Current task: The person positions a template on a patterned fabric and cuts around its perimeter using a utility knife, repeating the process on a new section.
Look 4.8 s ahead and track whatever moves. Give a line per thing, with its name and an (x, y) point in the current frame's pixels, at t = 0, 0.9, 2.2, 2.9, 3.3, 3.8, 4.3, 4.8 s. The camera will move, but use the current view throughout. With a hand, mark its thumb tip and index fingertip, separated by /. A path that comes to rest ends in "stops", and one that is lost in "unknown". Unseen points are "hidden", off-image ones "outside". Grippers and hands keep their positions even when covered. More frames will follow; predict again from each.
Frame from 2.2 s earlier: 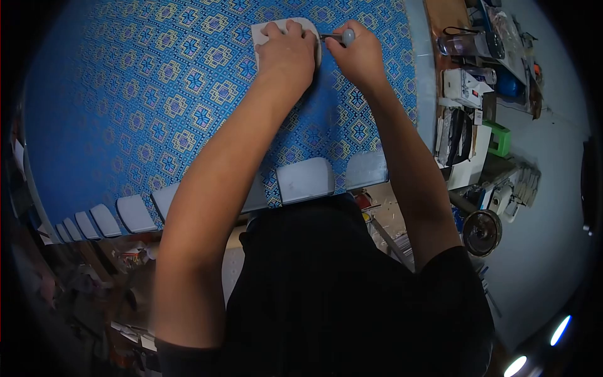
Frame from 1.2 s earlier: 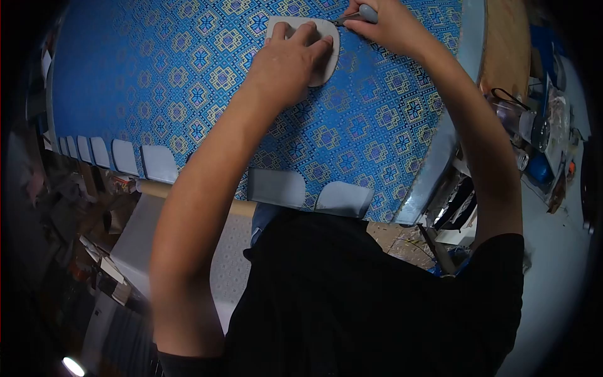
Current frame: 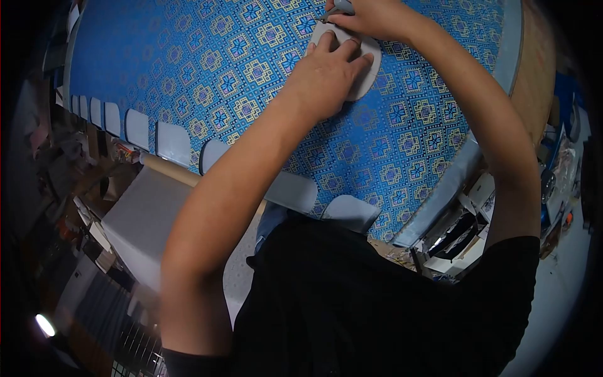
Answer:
pale rounded cardboard template: (343, 59) (347, 62) (351, 63) (346, 60) (350, 60) (349, 60) (350, 61) (361, 70)
gray-handled utility knife: (337, 9) (386, 88) (377, 103) (364, 116) (364, 118) (324, 94) (316, 91) (299, 104)
left hand: (337, 78)/(366, 57) (344, 81)/(353, 43) (347, 78)/(360, 43) (338, 85)/(357, 53) (330, 78)/(353, 50) (326, 76)/(350, 50) (318, 73)/(344, 49) (315, 71)/(345, 57)
right hand: (342, 38)/(340, 29) (398, 83)/(389, 82) (377, 107)/(379, 104) (355, 118)/(356, 105) (358, 119)/(360, 112) (320, 98)/(323, 88) (310, 96)/(312, 84) (290, 97)/(302, 98)

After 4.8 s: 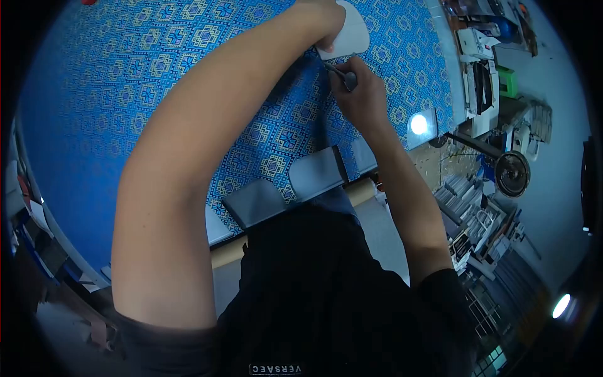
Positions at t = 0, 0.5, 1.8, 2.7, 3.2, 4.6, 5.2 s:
pale rounded cardboard template: (339, 29) (341, 33) (341, 30) (226, 47) (287, 119) stops
gray-handled utility knife: (342, 74) (335, 66) (317, 21) (388, 113) (378, 114) (330, 106) (331, 109)
left hand: (324, 48)/(331, 25) (325, 50)/(333, 29) (311, 39)/(319, 21) (219, 60)/(198, 50) (268, 159)/(228, 146) (284, 153)/(252, 133) (288, 153)/(253, 133)
right hand: (331, 74)/(340, 69) (329, 69)/(340, 66) (305, 21)/(316, 18) (378, 113)/(377, 104) (367, 120)/(366, 112) (316, 133)/(319, 106) (318, 133)/(320, 107)

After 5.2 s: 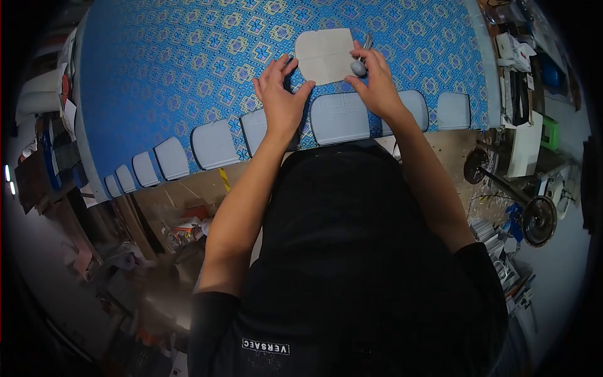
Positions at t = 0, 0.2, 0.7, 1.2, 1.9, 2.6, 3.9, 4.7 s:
left hand: (314, 84)/(287, 56) (314, 84)/(288, 56) (313, 84)/(290, 57) (313, 86)/(294, 63) (314, 87)/(294, 62) (313, 89)/(301, 65) (312, 85)/(305, 69) (311, 79)/(306, 66)

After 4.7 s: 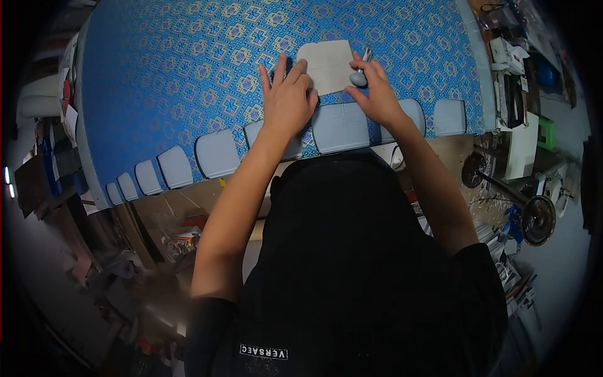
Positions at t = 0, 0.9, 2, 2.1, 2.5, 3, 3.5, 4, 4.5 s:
gray-handled utility knife: (363, 69) (383, 94) (379, 90) (379, 90) (379, 91) (378, 88) (378, 88) (377, 86) (373, 79)
left hand: (313, 89)/(308, 77) (345, 80)/(337, 46) stops
right hand: (349, 88)/(352, 64) (377, 93)/(385, 92) (375, 90)/(380, 84) (373, 92)/(378, 86) (374, 92)/(378, 86) (371, 92)/(378, 85) (371, 91)/(378, 85) (372, 89)/(377, 84) (365, 80)/(373, 76)

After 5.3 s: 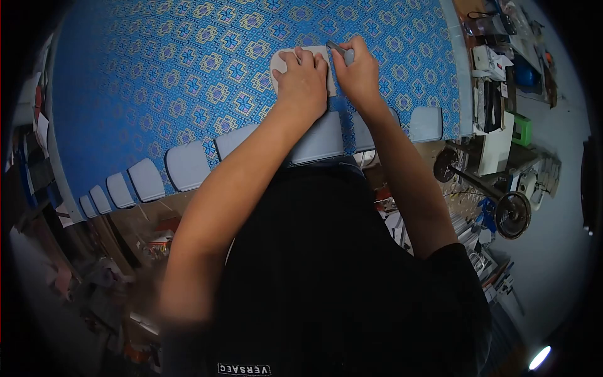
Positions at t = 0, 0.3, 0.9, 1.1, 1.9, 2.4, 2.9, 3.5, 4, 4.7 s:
gray-handled utility knife: (341, 51) (344, 46) (329, 36) (308, 36) (276, 37) (264, 47) (261, 70) (281, 12) (353, 91) (349, 92)
left hand: (317, 86)/(316, 52) (317, 81)/(315, 54) (315, 76)/(314, 55) (309, 83)/(314, 53) (316, 76)/(311, 56) (314, 76)/(311, 57) (316, 71)/(311, 57) (315, 89)/(299, 61) (305, 86)/(287, 54) (308, 84)/(289, 54)
right hand: (331, 51)/(343, 46) (338, 46)/(346, 39) (327, 44)/(324, 33) (308, 44)/(304, 33) (288, 44)/(278, 37) (277, 51)/(265, 47) (268, 74)/(256, 73) (288, 22)/(280, 14) (351, 98)/(349, 90) (350, 98)/(348, 90)

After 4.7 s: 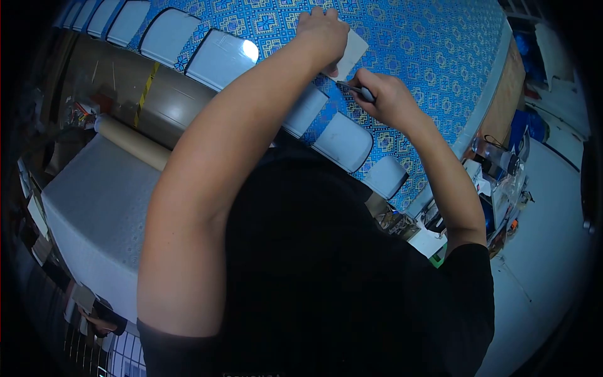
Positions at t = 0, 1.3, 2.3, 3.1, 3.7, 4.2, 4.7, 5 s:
pale rounded cardboard template: (333, 46) (333, 47) (333, 51) (337, 53) (331, 47) (336, 45) (372, 12) (374, 3)
gray-handled utility knife: (357, 90) (329, 75) (303, 60) (303, 40) (338, 91) (357, 83) (391, 57) (408, 45)
left hand: (327, 61)/(338, 28) (302, 45)/(332, 39) (305, 48)/(323, 40) (313, 47)/(329, 41) (318, 44)/(329, 34) (299, 48)/(309, 24) (339, 3)/outside outside
right hand: (353, 95)/(359, 87) (330, 82)/(332, 70) (295, 59)/(306, 58) (297, 35)/(311, 35) (331, 83)/(337, 79) (341, 82)/(352, 80) (368, 53)/(383, 54) (392, 39)/(401, 37)

